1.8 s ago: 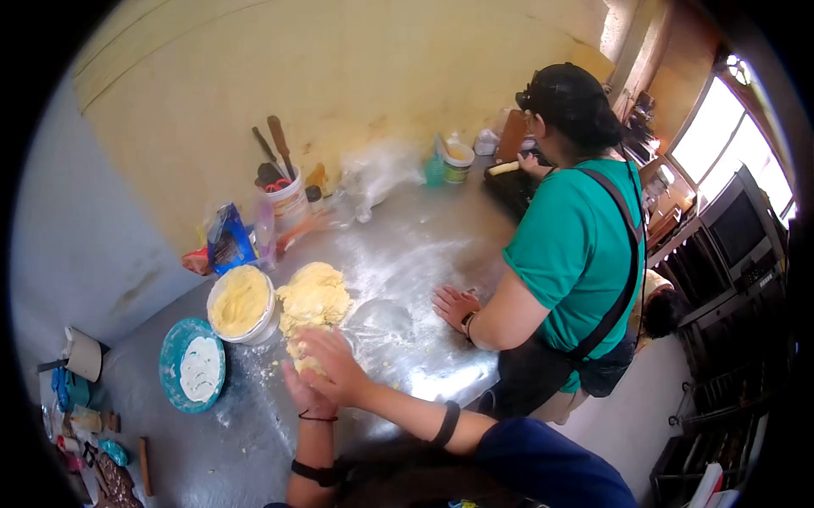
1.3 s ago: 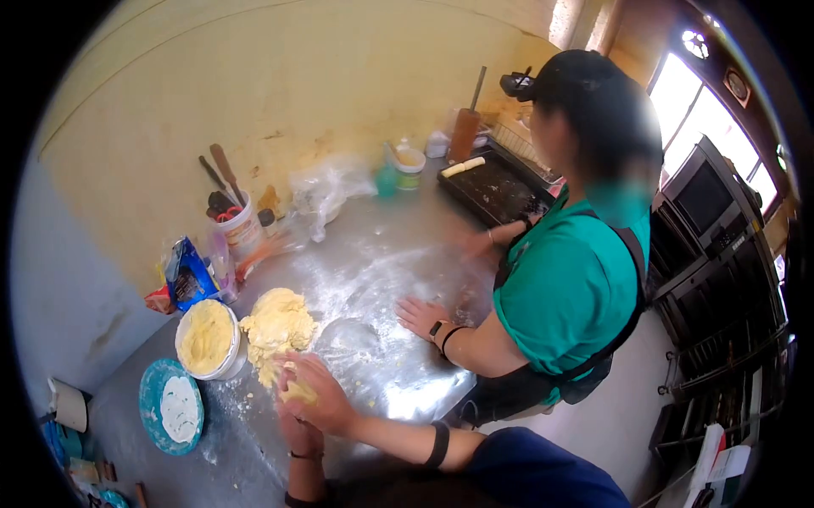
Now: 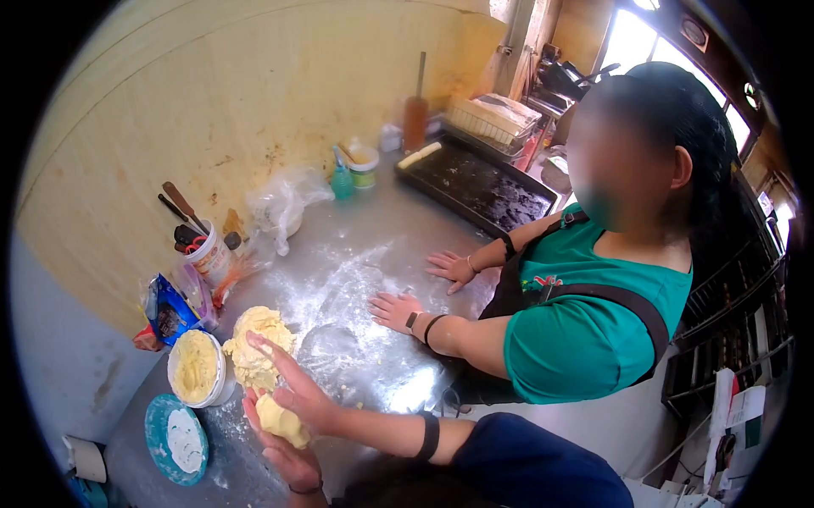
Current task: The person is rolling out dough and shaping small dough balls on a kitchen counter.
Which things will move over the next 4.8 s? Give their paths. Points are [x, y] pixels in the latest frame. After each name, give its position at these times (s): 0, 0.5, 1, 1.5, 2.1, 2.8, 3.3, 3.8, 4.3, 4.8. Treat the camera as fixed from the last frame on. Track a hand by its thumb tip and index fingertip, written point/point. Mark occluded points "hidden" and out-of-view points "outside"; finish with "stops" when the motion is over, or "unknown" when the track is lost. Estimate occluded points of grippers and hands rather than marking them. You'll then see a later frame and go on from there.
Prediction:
teal bowl of flour: [177, 439] [177, 439] [177, 439] [177, 439] [177, 439] [177, 439] [177, 439] [177, 448] [189, 434] [267, 392]
yellow dough ball: [282, 420] [276, 429] [271, 425] [233, 448] [235, 448] [296, 349] [437, 252] stops
left hand: [258, 454]/[243, 401] [250, 437]/[262, 401] [226, 444]/[233, 391] [249, 456]/[209, 400] [212, 451]/[195, 407] [236, 409]/[229, 378] [178, 478]/[173, 493] [180, 482]/[178, 482] [182, 479]/[173, 472] [241, 433]/[232, 425]
right hand: [277, 396]/[254, 338] [265, 411]/[247, 368] [278, 393]/[257, 370] [287, 470]/[252, 409] [269, 440]/[250, 392] [319, 311]/[284, 324] [331, 296]/[309, 308] [312, 329]/[298, 337] [260, 434]/[239, 404] [308, 425]/[302, 416]

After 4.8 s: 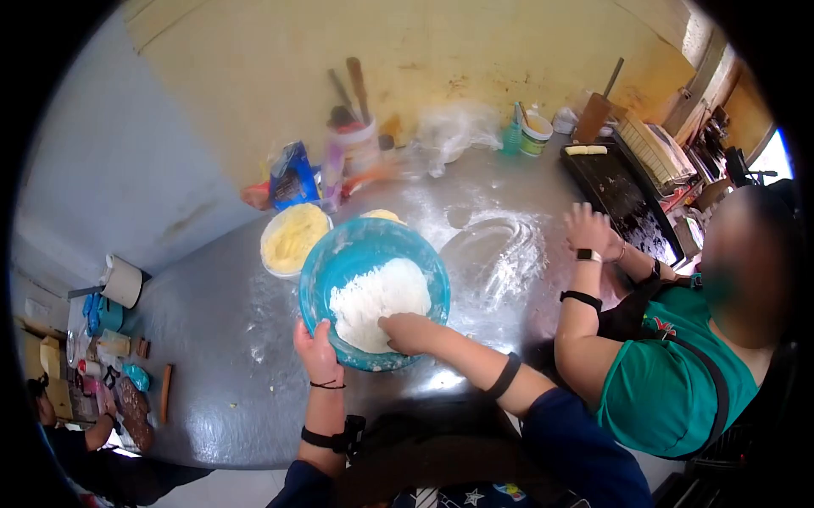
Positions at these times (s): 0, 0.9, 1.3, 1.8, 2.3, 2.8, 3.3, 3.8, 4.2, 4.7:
teal bowl of flour: [374, 293] [330, 295] [334, 293] [331, 291] [336, 293] [335, 293] [344, 295] [392, 230] [422, 199] [422, 199]
left hand: [325, 321]/[319, 310] [285, 330]/[279, 318] [284, 325]/[280, 312] [283, 326]/[277, 313] [285, 324]/[281, 312] [285, 324]/[282, 312] [289, 319]/[288, 308] [347, 241]/[346, 232] [391, 242]/[393, 239] [294, 377]/[298, 375]
right hand: [392, 343]/[389, 331] [519, 213]/[524, 212] [512, 232]/[515, 238] [554, 181]/[550, 181] [537, 184]/[532, 186] [558, 176]/[552, 178] [513, 203]/[509, 208] [446, 310]/[444, 315] [456, 316]/[454, 306] [327, 291]/[328, 271]

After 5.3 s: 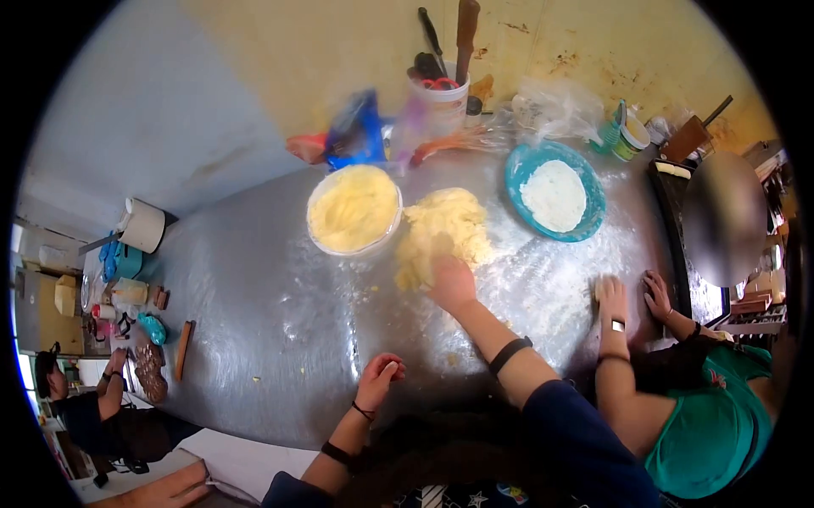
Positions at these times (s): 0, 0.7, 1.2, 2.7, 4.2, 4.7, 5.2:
yellow dough ball: hidden [414, 332] [415, 362] [447, 395] [456, 438] [511, 422] [502, 435]
left hand: [394, 363]/[398, 361] [395, 315]/[434, 307] [390, 337]/[435, 331] [420, 370]/[461, 347] [396, 492]/[346, 344] [459, 476]/[407, 383] outside/[440, 408]
right hand: [427, 286]/[434, 265] [413, 348]/[426, 323] [416, 384]/[417, 367] [467, 407]/[462, 373] [505, 488]/[486, 391] [601, 472]/[581, 334] [547, 461]/[516, 357]

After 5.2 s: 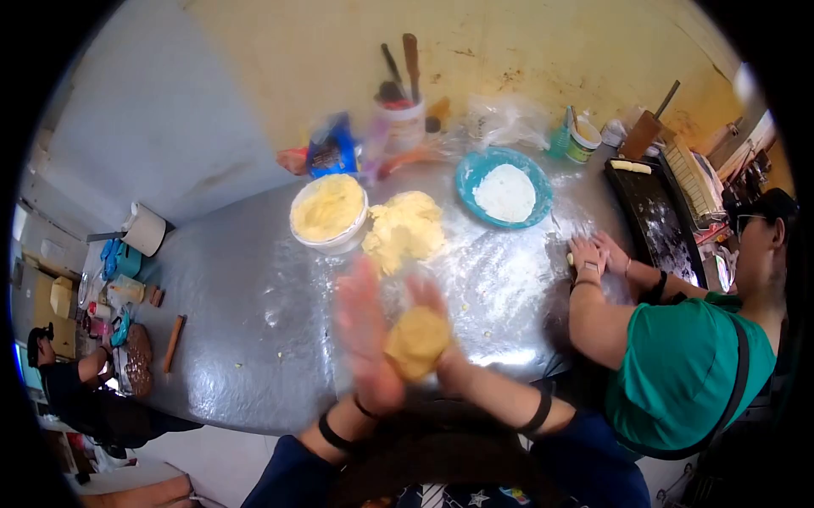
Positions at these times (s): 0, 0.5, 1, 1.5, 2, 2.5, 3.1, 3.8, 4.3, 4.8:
yellow dough ball: [417, 343] [420, 331] [444, 320] [493, 308] [564, 219] stops
yellow dough ball: hidden hidden hidden hidden hidden [423, 248] [390, 287] [389, 323] [388, 321] [376, 312]
left hand: [373, 383]/[345, 280] [387, 362]/[349, 265] [435, 369]/[403, 277] [433, 307]/[433, 259] [368, 303]/[367, 281] [380, 311]/[381, 289] [369, 275]/[406, 266] [367, 286]/[402, 288] [376, 297]/[393, 298] [355, 291]/[377, 283]
right hand: [457, 363]/[428, 280] [486, 380]/[462, 267] [501, 317]/[477, 238] [533, 291]/[493, 276] [426, 264]/[434, 230] [416, 266]/[418, 241] [388, 289]/[394, 267] [384, 317]/[382, 297] [409, 240]/[398, 246] [389, 277]/[388, 250]

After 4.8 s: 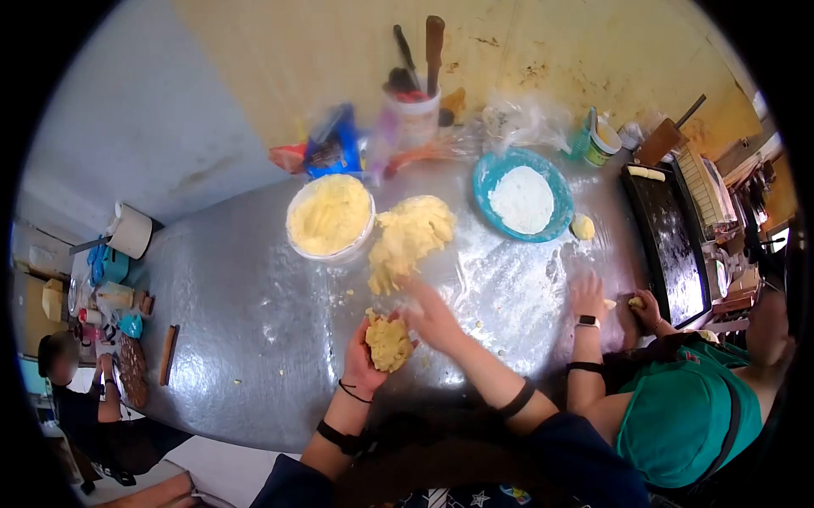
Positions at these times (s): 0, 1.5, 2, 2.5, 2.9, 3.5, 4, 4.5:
yellow dough ball: [388, 342] [451, 389] [441, 402] [407, 405] [417, 397] [411, 427] [423, 416] [419, 430]
left hand: [364, 319]/[388, 308] [393, 451]/[391, 388] [421, 504]/[388, 421] [354, 492]/[308, 400] [386, 506]/[354, 420] outside/[284, 456] outside/[286, 417] [352, 500]/[326, 406]
right hand: [404, 308]/[402, 275] [480, 407]/[436, 314] [466, 462]/[442, 336] [463, 486]/[430, 367] [455, 458]/[408, 338] [435, 492]/[409, 376] [441, 447]/[453, 362] outside/[453, 412]

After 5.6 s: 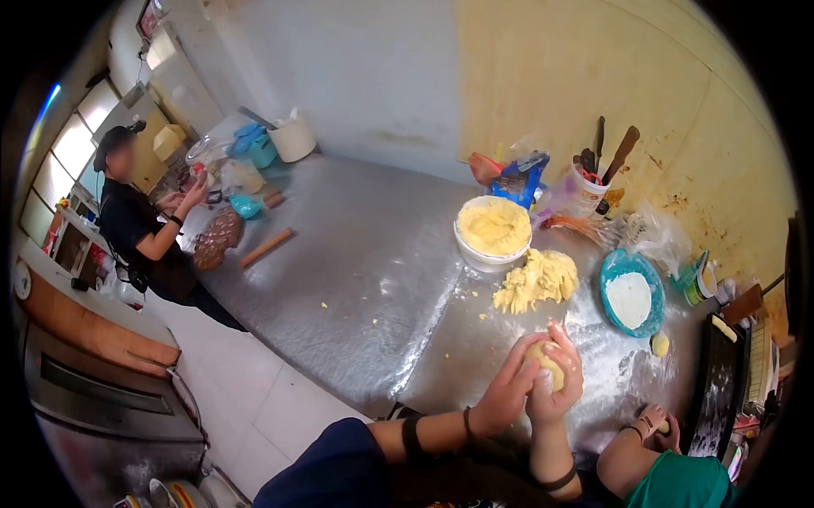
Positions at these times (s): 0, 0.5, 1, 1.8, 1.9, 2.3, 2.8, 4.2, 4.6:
yellow dough ball: [546, 366] [559, 361] [539, 364] [616, 363] [615, 354] stops
left hand: [536, 368]/[544, 336] [547, 343]/[562, 302] [528, 339]/[551, 291] [508, 296]/[516, 285] [498, 291]/[506, 283] [496, 309]/[500, 301] [527, 353]/[537, 340] [545, 367]/[553, 347] [539, 317]/[545, 314]
right hand: [538, 370]/[545, 344] [590, 370]/[596, 314] [571, 374]/[586, 319] [641, 378]/[622, 366] [627, 360]/[615, 353] [578, 300]/[583, 292] [560, 365]/[572, 347] [549, 368]/[565, 355] [545, 326]/[549, 313]

